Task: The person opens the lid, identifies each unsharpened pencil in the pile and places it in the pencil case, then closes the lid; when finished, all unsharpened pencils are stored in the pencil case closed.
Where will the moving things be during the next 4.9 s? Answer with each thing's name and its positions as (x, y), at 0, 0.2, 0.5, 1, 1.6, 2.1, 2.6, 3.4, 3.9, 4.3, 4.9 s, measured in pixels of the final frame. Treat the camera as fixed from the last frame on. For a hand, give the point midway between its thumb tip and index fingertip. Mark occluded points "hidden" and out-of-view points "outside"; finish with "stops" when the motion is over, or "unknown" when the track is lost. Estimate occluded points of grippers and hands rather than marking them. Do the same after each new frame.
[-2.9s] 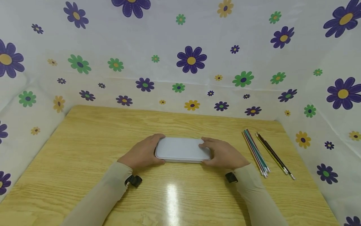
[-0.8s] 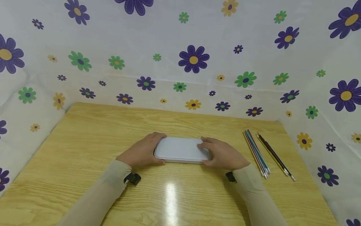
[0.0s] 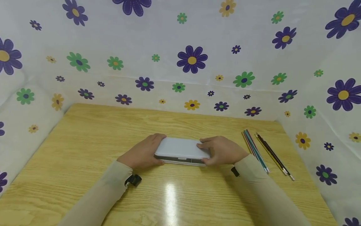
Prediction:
white pencil case: (182, 151) (182, 151) (181, 150) (181, 149) (182, 147) (183, 147) (183, 145) (184, 141) (184, 138) stops
left hand: (167, 148) (167, 148) (167, 148) (165, 145) (164, 144) (164, 142) (163, 142) (164, 144) (164, 143) stops
right hand: (200, 151) (200, 151) (201, 149) (201, 147) (204, 142) (207, 137) (209, 132) (211, 125) (209, 119) (208, 119) (206, 121)

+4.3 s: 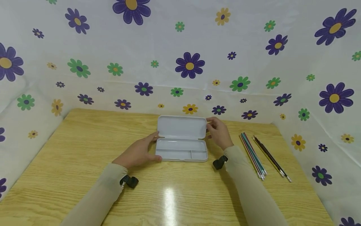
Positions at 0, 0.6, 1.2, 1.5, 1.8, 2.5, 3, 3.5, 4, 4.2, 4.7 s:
yellow unsharpened pencil: (249, 155) (249, 155) (249, 155) (249, 155) (248, 155) (248, 155) (240, 160) (235, 158) (235, 158) (234, 157) (236, 151)
right hand: (206, 122) (204, 125) (204, 126) (217, 137) (238, 148) (246, 158) (240, 161) (238, 161) (239, 163) (239, 162) (241, 157)

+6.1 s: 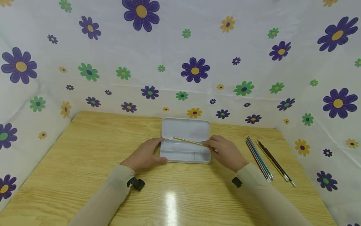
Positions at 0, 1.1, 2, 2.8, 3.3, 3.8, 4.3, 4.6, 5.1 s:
yellow unsharpened pencil: (194, 143) (184, 147) stops
red unsharpened pencil: (257, 161) (257, 161) (257, 161) (257, 161) (257, 161) (258, 162) (257, 162) (256, 162) (250, 162)
right hand: (206, 145) (194, 147) (193, 147) (205, 151) (225, 153) (247, 156) (250, 159) (249, 157) (244, 158)

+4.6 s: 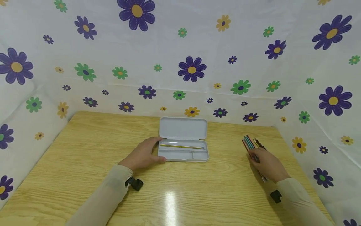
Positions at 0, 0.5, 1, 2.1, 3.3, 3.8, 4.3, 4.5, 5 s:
red unsharpened pencil: (253, 160) (247, 160) (246, 160) (240, 156) (212, 144) (190, 145) (184, 147) stops
right hand: (246, 156) (242, 157) (244, 158) (242, 160) (219, 147) (198, 147) (190, 148) stops

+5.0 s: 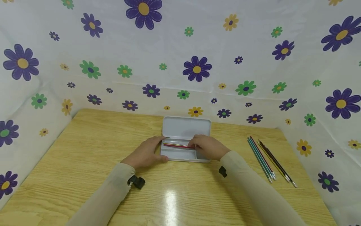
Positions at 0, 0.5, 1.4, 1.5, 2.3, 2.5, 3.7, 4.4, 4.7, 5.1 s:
right hand: (192, 146) (192, 146) (210, 145) (214, 145) (248, 152) (251, 155) (250, 156) (252, 160) stops

